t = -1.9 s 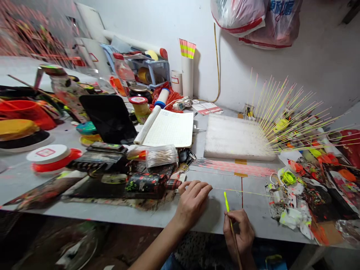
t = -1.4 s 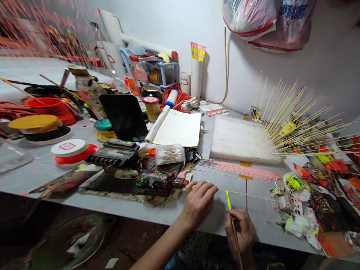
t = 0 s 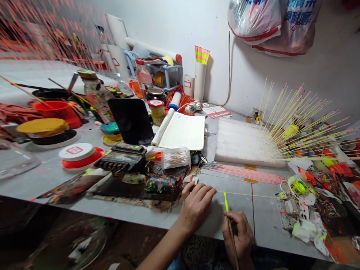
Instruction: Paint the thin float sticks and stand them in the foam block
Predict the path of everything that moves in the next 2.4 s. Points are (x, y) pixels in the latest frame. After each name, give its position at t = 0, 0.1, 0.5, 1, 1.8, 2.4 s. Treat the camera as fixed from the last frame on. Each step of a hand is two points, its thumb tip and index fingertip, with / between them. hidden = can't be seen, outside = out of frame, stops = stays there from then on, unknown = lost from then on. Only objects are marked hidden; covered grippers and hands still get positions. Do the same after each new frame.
paintbrush with neon yellow tip: (231, 229) (231, 228) (229, 229) (219, 229) (221, 228) (224, 235)
left hand: (210, 193)/(217, 192) (210, 193)/(217, 192) (208, 193)/(217, 192) (204, 194)/(213, 192) stops
right hand: (228, 218)/(224, 218) (229, 219)/(225, 218) (228, 222)/(224, 221) (218, 220)/(214, 218) (220, 221)/(216, 219) (223, 230)/(218, 227)

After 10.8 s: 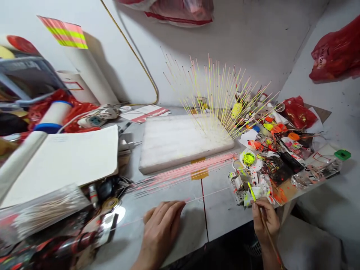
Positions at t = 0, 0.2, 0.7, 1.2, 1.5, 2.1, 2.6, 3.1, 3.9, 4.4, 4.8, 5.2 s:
paintbrush with neon yellow tip: (264, 222) (256, 224) (246, 218) (247, 218) (248, 220) (236, 222) (238, 222) (227, 228) (222, 231) (218, 231) (220, 230) (208, 236)
right hand: (254, 205)/(254, 205) (248, 209)/(247, 209) (240, 207)/(238, 207) (242, 206)/(240, 206) (242, 209)/(240, 208) (231, 211)/(229, 212) (233, 212)/(232, 212) (221, 217)/(220, 218) (218, 221)/(216, 223) (213, 221)/(211, 222) (215, 223)/(213, 224) (204, 227)/(200, 229)

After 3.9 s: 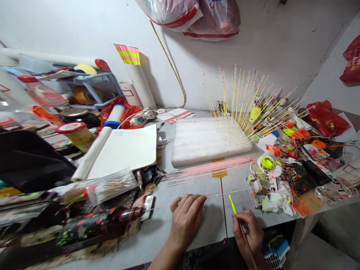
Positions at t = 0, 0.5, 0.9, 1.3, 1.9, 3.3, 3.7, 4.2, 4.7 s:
paintbrush with neon yellow tip: (241, 228) (237, 227) (238, 226) (228, 230) (229, 229) (219, 231) (209, 237) (206, 235) (206, 238)
thin float stick: (215, 196) (215, 196) (216, 196) (216, 196) (217, 196) (202, 199) stops
left hand: (201, 200)/(206, 199) (200, 201)/(206, 200) (200, 201)/(206, 199) (201, 201)/(206, 201) (201, 202)/(206, 200) (175, 207)/(184, 204) stops
right hand: (237, 218)/(235, 219) (232, 217)/(231, 218) (234, 219)/(232, 220) (224, 221)/(221, 222) (225, 220)/(222, 221) (214, 223)/(212, 224) (206, 229)/(202, 232) (201, 227)/(198, 228) (202, 231)/(198, 233)

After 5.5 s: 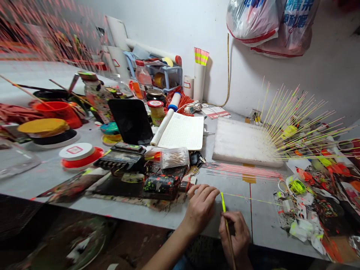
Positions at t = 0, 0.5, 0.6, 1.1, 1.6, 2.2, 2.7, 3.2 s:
paintbrush with neon yellow tip: (227, 228) (226, 228) (226, 228) (229, 227) (226, 232) (217, 228) (218, 227) (219, 231)
thin float stick: (237, 196) (236, 196) (236, 195) (236, 196) (233, 196) (228, 195) stops
left hand: (213, 194)/(220, 194) (212, 195)/(220, 194) (211, 195)/(220, 194) (210, 195)/(219, 193) (204, 193)/(213, 192) (201, 193)/(208, 193) stops
right hand: (225, 219)/(222, 218) (225, 220)/(221, 219) (225, 220)/(221, 219) (227, 220)/(224, 220) (223, 227)/(219, 226) (215, 219)/(210, 218) (217, 219)/(212, 218) (218, 226)/(213, 227)

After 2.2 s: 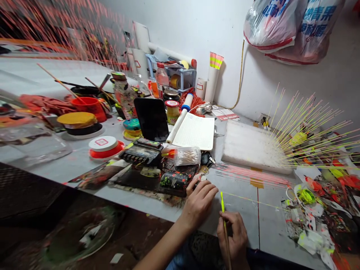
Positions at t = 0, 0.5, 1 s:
right hand: (224, 219)/(220, 217) (226, 220)/(221, 218) (226, 227)/(223, 227)

